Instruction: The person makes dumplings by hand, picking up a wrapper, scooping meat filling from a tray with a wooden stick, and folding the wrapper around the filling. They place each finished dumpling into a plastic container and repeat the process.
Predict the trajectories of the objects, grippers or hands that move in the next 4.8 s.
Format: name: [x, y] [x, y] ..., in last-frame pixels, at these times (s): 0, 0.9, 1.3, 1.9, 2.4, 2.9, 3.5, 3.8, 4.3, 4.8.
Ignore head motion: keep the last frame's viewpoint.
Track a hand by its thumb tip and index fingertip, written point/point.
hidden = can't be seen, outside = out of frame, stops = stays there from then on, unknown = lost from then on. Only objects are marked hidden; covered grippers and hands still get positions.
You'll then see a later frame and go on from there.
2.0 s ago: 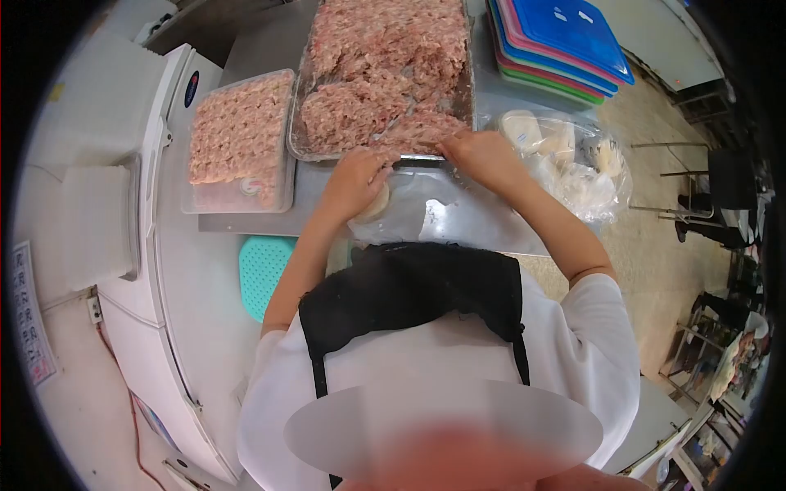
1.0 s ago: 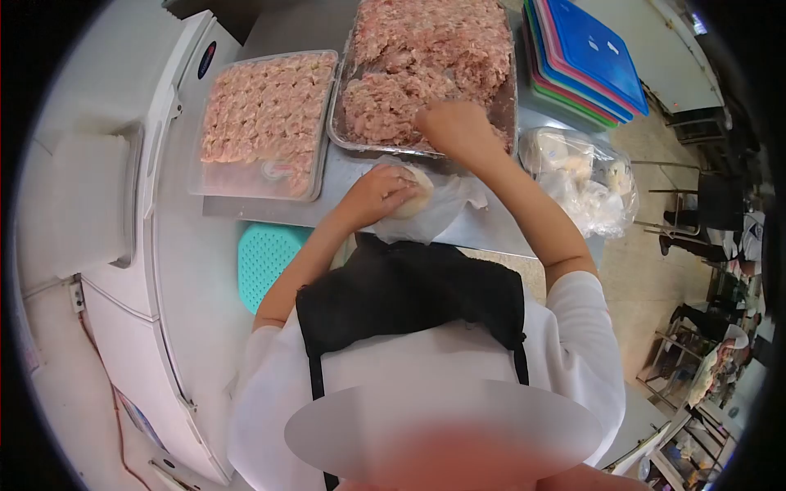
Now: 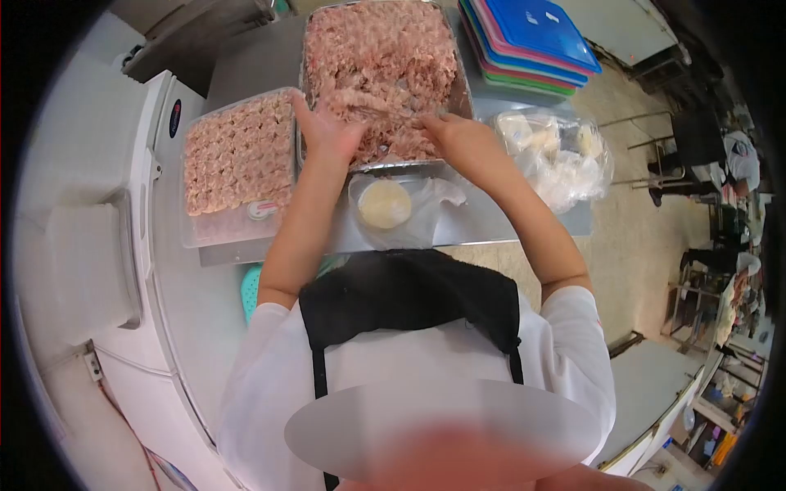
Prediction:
wooden filling stick: [391, 115] [399, 129] [408, 104] [397, 97] [438, 90] [423, 105] [414, 110] [384, 152] [301, 198] [371, 197]
round dumpling wrapper: [345, 108] [369, 133] [350, 113] [350, 112] [363, 108] [368, 109] [365, 122] [338, 146] [262, 200] [243, 214]
left hand: [294, 91]/[345, 80] [370, 145]/[376, 114] [374, 124]/[357, 104] [374, 120]/[363, 105] [387, 121]/[364, 88] [392, 118]/[382, 107] [386, 135]/[370, 107] [362, 171]/[360, 133] [284, 219]/[275, 186] [250, 231]/[238, 200]
right hand: [433, 137]/[429, 124] [441, 132]/[428, 129] [435, 110]/[427, 101] [439, 105]/[430, 95] [469, 98]/[458, 89] [447, 111]/[437, 114] [459, 120]/[451, 107] [429, 166]/[419, 147] [345, 218]/[344, 189] [386, 228]/[386, 211]

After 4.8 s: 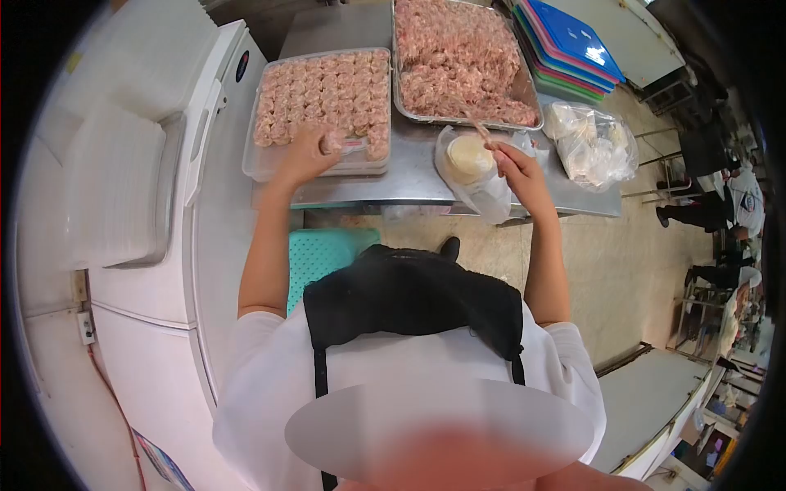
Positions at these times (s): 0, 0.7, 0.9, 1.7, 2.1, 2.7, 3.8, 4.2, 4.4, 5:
wooden filling stick: [481, 130] [493, 134] [491, 129] [522, 93] [520, 95] [485, 113] [481, 69] [493, 73] [494, 69] [500, 80]
round dumpling wrapper: [332, 142] [356, 136] [358, 135] [350, 138] hidden hidden hidden hidden hidden hidden
round dumpling wrapper: [470, 155] [470, 155] [470, 155] [470, 155] [471, 155] [462, 138] [446, 61] [443, 62] [442, 60] [461, 86]
left hand: [340, 156]/[330, 127] [352, 145]/[343, 111] [356, 141]/[348, 107] [337, 143]/[327, 117] [479, 151]/[473, 134] [472, 119]/[466, 118] [416, 36]/[450, 37] [415, 29]/[445, 39] [426, 29]/[448, 41] [492, 92]/[485, 65]
right hand: [495, 155]/[489, 147] [509, 166]/[502, 161] [505, 150]/[497, 146] [531, 94]/[533, 98] [528, 99]/[530, 102] [493, 115]/[497, 119] [492, 84]/[494, 88] [523, 91]/[521, 84] [517, 89]/[512, 81] [529, 95]/[516, 86]

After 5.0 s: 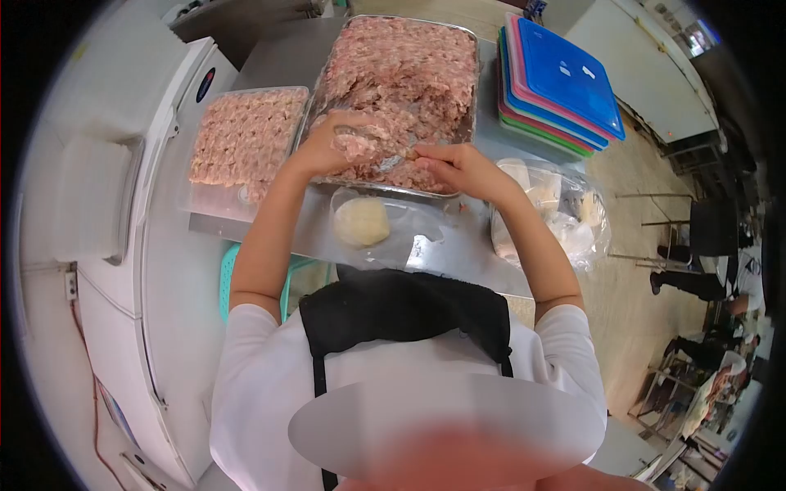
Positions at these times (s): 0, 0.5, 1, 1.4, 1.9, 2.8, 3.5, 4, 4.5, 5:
wooden filling stick: [387, 144] [419, 135] [404, 130] [429, 147] [276, 199] [347, 216] [372, 166] [391, 178] [384, 144] [378, 143]
round dumpling wrapper: [355, 144] [345, 129] [350, 128] [336, 132] [273, 164] [243, 183] [250, 186] hidden hidden hidden
round dumpling wrapper: [362, 221] [362, 221] [362, 221] [362, 221] [362, 221] [362, 221] [362, 221] [362, 221] [363, 216] [335, 175]
left hand: [372, 159]/[375, 122] [369, 146]/[355, 118] [367, 143]/[360, 124] [345, 159]/[343, 117] [268, 198]/[272, 165] [235, 204]/[227, 173] [233, 200]/[230, 171] [249, 182]/[245, 169] [374, 232]/[377, 218] [319, 159]/[330, 150]
right hand: [422, 164]/[413, 149] [440, 142]/[439, 136] [441, 152]/[441, 136] [447, 170]/[449, 158] [308, 225]/[313, 204] [354, 257]/[362, 245] [396, 192]/[403, 188] [415, 181]/[422, 182] [404, 145]/[415, 147] [395, 151]/[396, 164]

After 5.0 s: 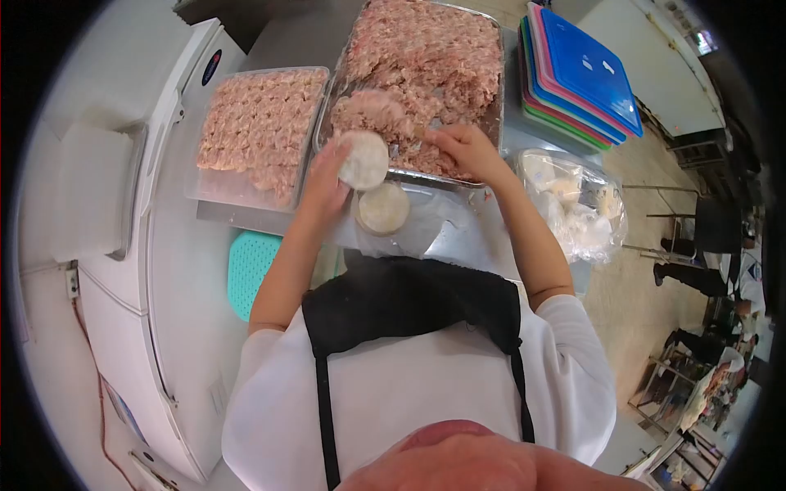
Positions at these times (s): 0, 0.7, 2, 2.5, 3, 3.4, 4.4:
wooden filling stick: [411, 128] [393, 116] [445, 119] [419, 128] [447, 128] [287, 174] [348, 198]
round dumpling wrapper: [362, 160] [353, 94] [373, 111] [379, 120] [314, 132] [261, 163] [245, 172]
left hand: [347, 143]/[358, 133] [306, 64]/[359, 66] [392, 130]/[379, 109] [392, 137]/[392, 112] [329, 160]/[329, 107] [267, 188]/[270, 160] [244, 185]/[235, 159]
right hand: [430, 137]/[429, 150] [427, 144]/[429, 125] [462, 133]/[461, 122] [461, 144]/[451, 126] [459, 154]/[463, 145] [315, 200]/[320, 178] [353, 233]/[362, 220]

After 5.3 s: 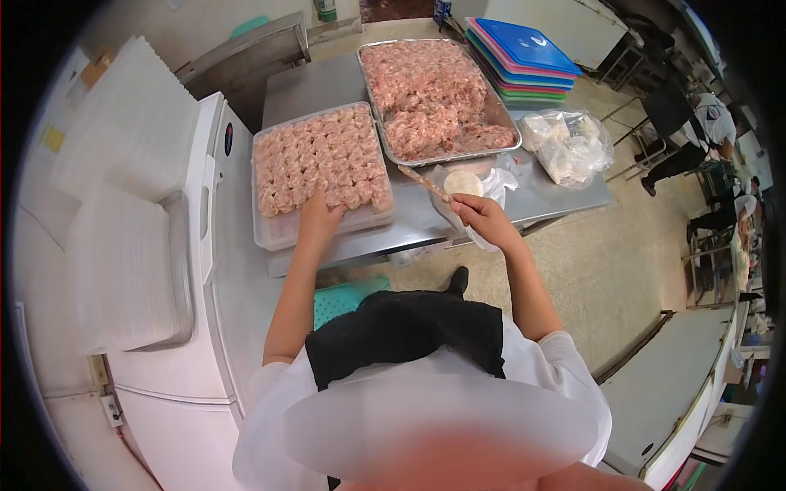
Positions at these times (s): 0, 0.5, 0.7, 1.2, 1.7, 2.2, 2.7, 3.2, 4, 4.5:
wooden filling stick: [426, 184] [434, 178] [444, 173] [497, 119] [485, 135] [475, 132] [466, 126] [457, 120] [480, 119] [500, 97]
round dumpling wrapper: [463, 185] [463, 185] [463, 185] [463, 185] [466, 188] [429, 160] [349, 137] [430, 105] [456, 110] [468, 99]
left hand: [344, 205]/[325, 181] [331, 205]/[323, 180] [315, 209]/[305, 185] [393, 171]/[381, 166] [473, 181]/[463, 176] [433, 146]/[428, 148] [345, 128]/[339, 126] [394, 91]/[427, 87] [426, 89]/[451, 91] [485, 95]/[461, 84]
right hand: [453, 209]/[449, 202] [463, 199]/[456, 194] [464, 188]/[458, 183] [518, 120]/[523, 120] [503, 130]/[505, 131] [493, 128]/[493, 131] [445, 154]/[450, 153] [469, 127]/[463, 124] [505, 129]/[497, 123] [522, 103]/[509, 102]

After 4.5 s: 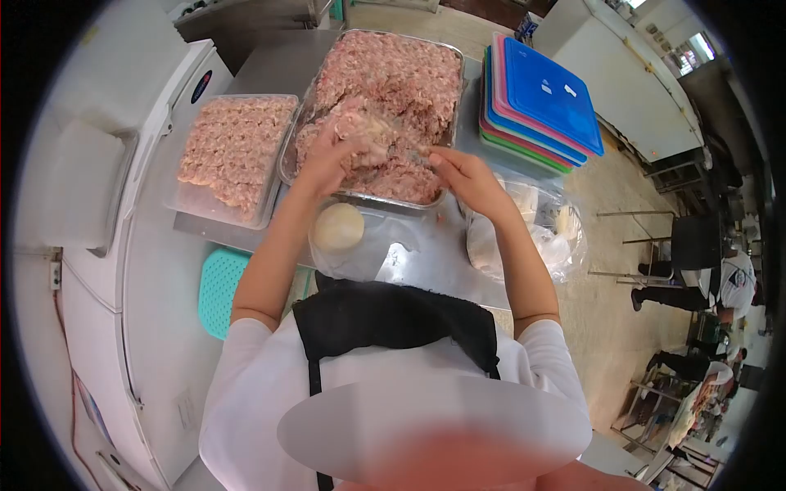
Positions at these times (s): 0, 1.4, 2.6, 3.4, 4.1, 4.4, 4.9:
wooden filling stick: [408, 142] [364, 156] [307, 187] [377, 147] [407, 142] [407, 155] [376, 169]
round dumpling wrapper: [361, 134] [340, 150] [207, 189] [215, 188] hidden hidden hidden
left hand: [366, 137]/[365, 112] [353, 165]/[349, 134] [200, 201]/[193, 175] [205, 198]/[206, 168] [260, 192]/[256, 162] [351, 238]/[352, 217] [333, 207]/[336, 207]
right hand: [432, 162]/[425, 152] [407, 175]/[403, 159] [308, 209]/[307, 198] [395, 175]/[402, 172] [425, 151]/[428, 150] [423, 160]/[425, 162] [400, 181]/[406, 182]

